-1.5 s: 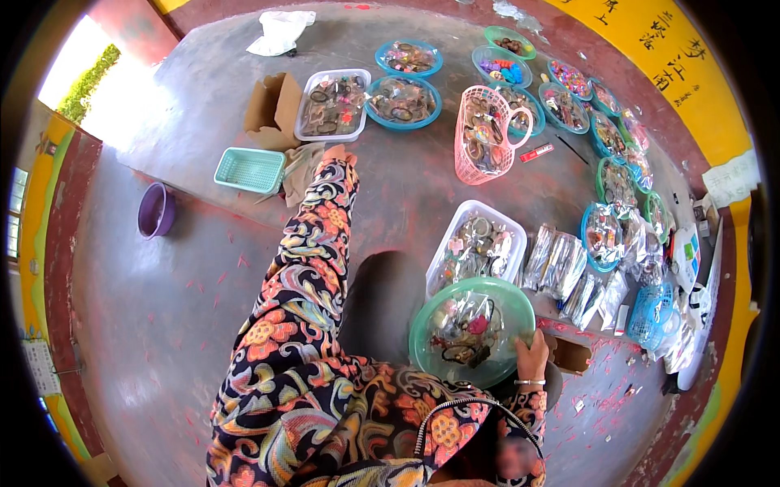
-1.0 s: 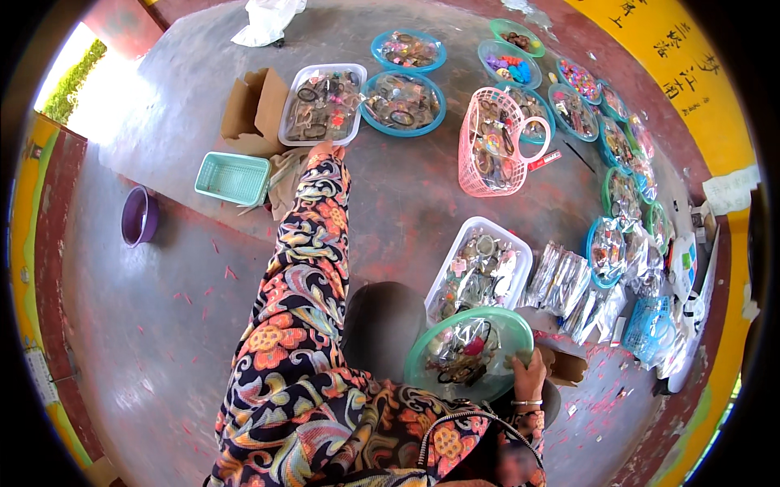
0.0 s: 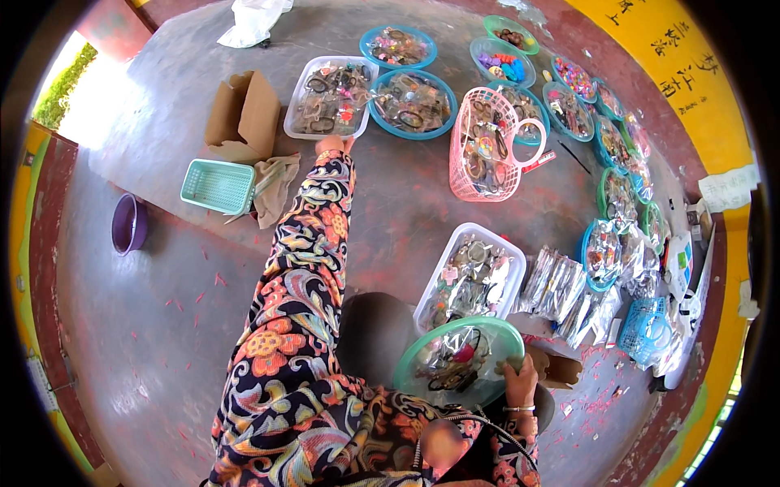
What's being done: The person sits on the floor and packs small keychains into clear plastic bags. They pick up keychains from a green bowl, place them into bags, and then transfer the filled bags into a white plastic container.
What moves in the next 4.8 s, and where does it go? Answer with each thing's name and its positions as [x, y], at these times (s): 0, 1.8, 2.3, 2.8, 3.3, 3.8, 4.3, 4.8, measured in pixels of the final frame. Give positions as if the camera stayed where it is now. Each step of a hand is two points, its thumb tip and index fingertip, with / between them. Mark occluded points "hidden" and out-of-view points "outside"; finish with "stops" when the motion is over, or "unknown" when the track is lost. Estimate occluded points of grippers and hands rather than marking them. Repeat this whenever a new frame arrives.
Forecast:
white rectangular tray of bagged items: [330, 99] [329, 84] [329, 84] [323, 86] [320, 104] [318, 130] [327, 195] [350, 235]
blue round basket of bagged items: [412, 103] [420, 101] [409, 87] stops
left hand: [351, 140]/[339, 148] [389, 128]/[393, 130] [393, 113]/[390, 119] [328, 119]/[333, 118] [321, 142]/[323, 140] [319, 176]/[318, 175] [317, 248]/[319, 246] [308, 275]/[309, 277]

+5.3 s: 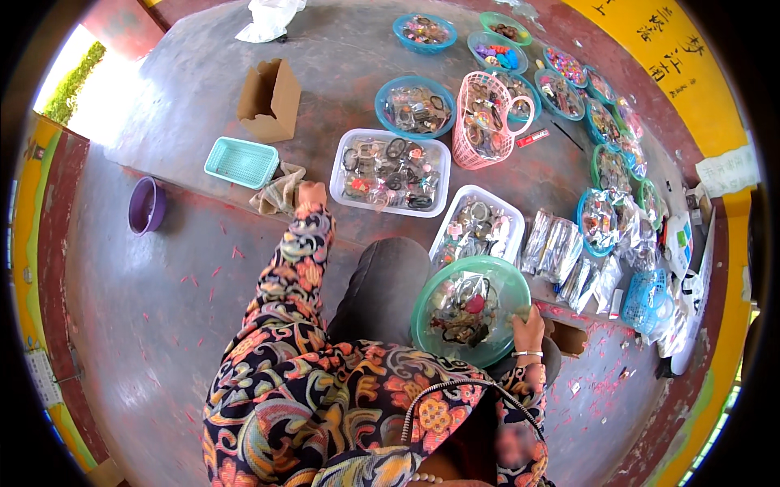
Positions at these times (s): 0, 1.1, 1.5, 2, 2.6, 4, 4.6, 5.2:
green plastic bowl: [470, 312] [471, 315] [469, 317] [470, 317] [469, 315] [434, 334] [439, 319] [445, 322]
white rectangular tray of bagged items: [390, 173] [401, 105] [400, 97] [399, 100] [400, 105] [403, 115] stops
left hand: [324, 185]/[322, 187] [398, 127]/[402, 128] [399, 111]/[399, 116] [391, 124]/[394, 124] [390, 129]/[391, 133] [393, 301]/[403, 278] [467, 313]/[477, 303] [429, 298]/[437, 292]
right hand: [514, 318]/[521, 314] [515, 319]/[523, 317] [514, 321]/[520, 319] [514, 320]/[520, 319] [514, 320]/[521, 318] [489, 327]/[501, 309] [494, 326]/[509, 308] [440, 321]/[447, 307]

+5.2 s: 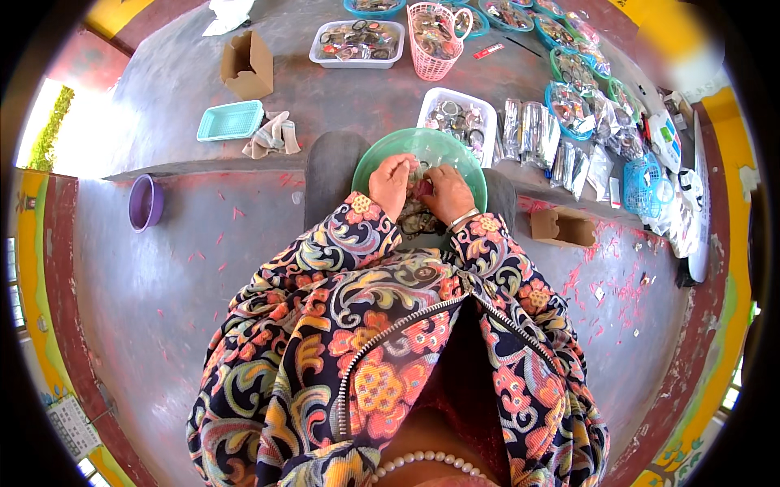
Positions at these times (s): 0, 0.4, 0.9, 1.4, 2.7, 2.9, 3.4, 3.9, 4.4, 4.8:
clear bag with pale ring trinket: hidden hidden hidden [421, 180] [442, 165] [442, 166] [447, 178] [445, 184] stops
left hand: [405, 163]/[412, 158] [396, 154]/[402, 146] [397, 153]/[405, 148] [404, 155]/[410, 148] [435, 178]/[438, 177] [439, 181]/[442, 177] [435, 185]/[436, 178] [436, 185]/[435, 187] [442, 187]/[443, 185] [439, 181]/[440, 182]
right hand: [425, 192]/[429, 177] [420, 188]/[429, 177] [411, 184]/[425, 169] [412, 177]/[415, 177] [450, 185]/[450, 185] [450, 185]/[448, 182] [464, 181]/[464, 180] [460, 185]/[456, 184] [456, 187]/[455, 182] [454, 188]/[452, 185]

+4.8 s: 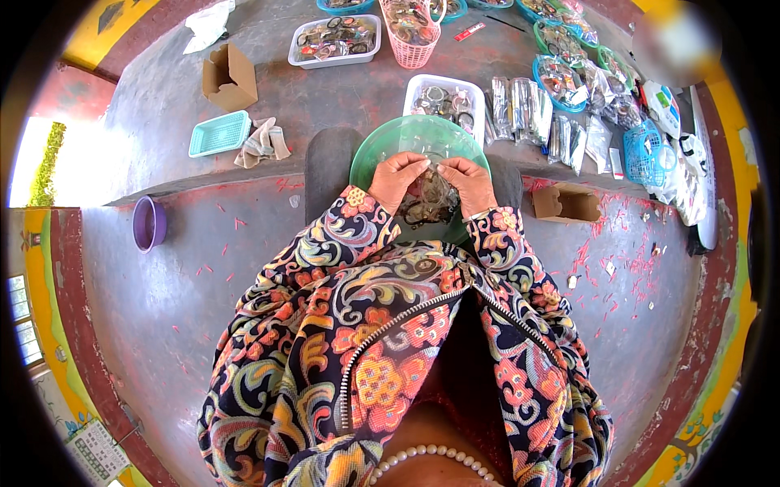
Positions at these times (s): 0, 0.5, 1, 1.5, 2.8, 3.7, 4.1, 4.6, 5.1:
clear bag with pale ring trinket: [430, 168] [431, 161] [494, 118] [471, 121] hidden hidden hidden hidden hidden
clear bag with gray ring trinket: hidden hidden hidden hidden hidden [415, 178] [424, 162] [432, 160] [432, 165]
left hand: [423, 163]/[425, 164] [427, 168]/[427, 167] [442, 192]/[444, 197] [438, 186]/[442, 194] [369, 144]/[383, 134] [377, 146]/[394, 141] [385, 146]/[399, 144] [430, 173]/[433, 170] [424, 168]/[421, 158]
right hand: [441, 169]/[439, 166] [438, 175]/[437, 174] [506, 119]/[504, 116] [492, 112]/[489, 110] [399, 206]/[390, 176] [404, 193]/[404, 180] [430, 169]/[434, 151] [453, 163]/[453, 146] [450, 163]/[448, 161]

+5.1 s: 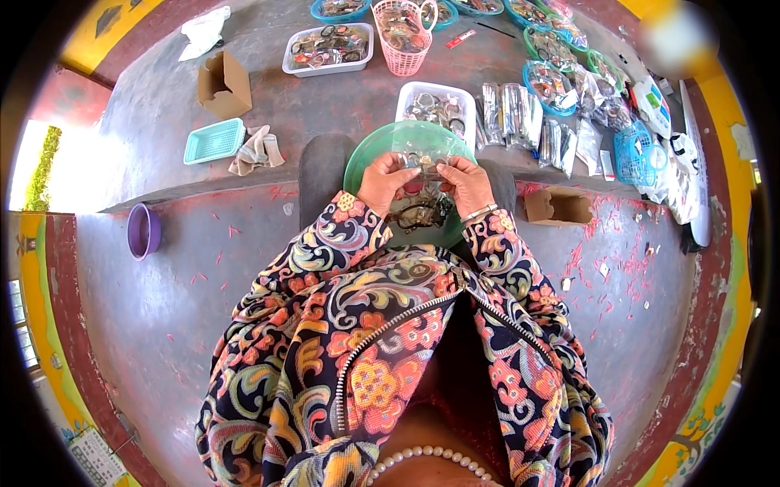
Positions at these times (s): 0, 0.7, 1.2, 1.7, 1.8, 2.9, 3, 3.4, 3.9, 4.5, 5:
clear bag with gray ring trinket: [423, 168] [420, 172] [418, 169] [419, 168] [421, 169] [423, 171] [426, 170] [426, 172] [424, 172] [433, 183] [518, 140]
left hand: [415, 172]/[411, 162] [415, 170]/[416, 161] [412, 166]/[417, 168] [404, 161]/[417, 166] [400, 158]/[416, 161] [422, 182]/[424, 172] [421, 183]/[424, 170] [411, 169]/[416, 171] [409, 164]/[420, 169] [427, 199]/[429, 187] [432, 230]/[434, 233]
right hand: [441, 166]/[439, 164] [435, 174]/[432, 175] [426, 182]/[424, 175] [430, 177]/[430, 173] [437, 173]/[433, 172] [440, 171]/[435, 167] [444, 168]/[439, 164] [447, 165]/[441, 164] [445, 166]/[441, 169] [446, 183]/[443, 169] [533, 144]/[533, 135]

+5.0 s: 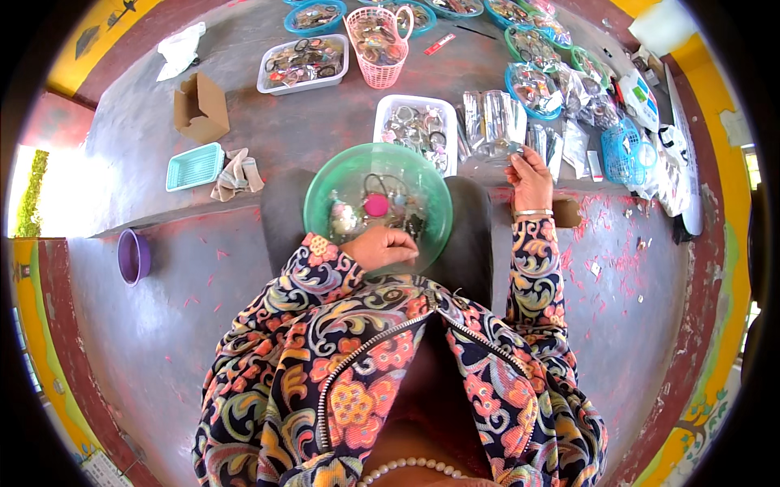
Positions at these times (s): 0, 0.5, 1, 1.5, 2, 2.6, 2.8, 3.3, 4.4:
clear bag with gray ring trinket: [500, 153] [443, 139] [432, 131] hidden hidden hidden hidden hidden hidden
clear bag with white charm: [344, 217] [344, 217] [344, 217] [344, 217] [351, 217] [351, 215] [351, 214] [388, 190] [389, 196]
left hand: [411, 255]/[414, 257] [406, 276]/[407, 277] [409, 274]/[412, 274] [415, 270]/[416, 269] [421, 268]/[421, 271] [421, 269]/[429, 268] [420, 268]/[432, 264] [406, 217]/[412, 214] [376, 187]/[392, 188]
right hand: [516, 157]/[515, 147] [463, 139]/[458, 132] [475, 122]/[468, 115] [402, 203]/[394, 188] [364, 211]/[354, 187] [357, 203]/[356, 194] [353, 201]/[356, 196] [428, 171]/[428, 174] [416, 197]/[419, 180]

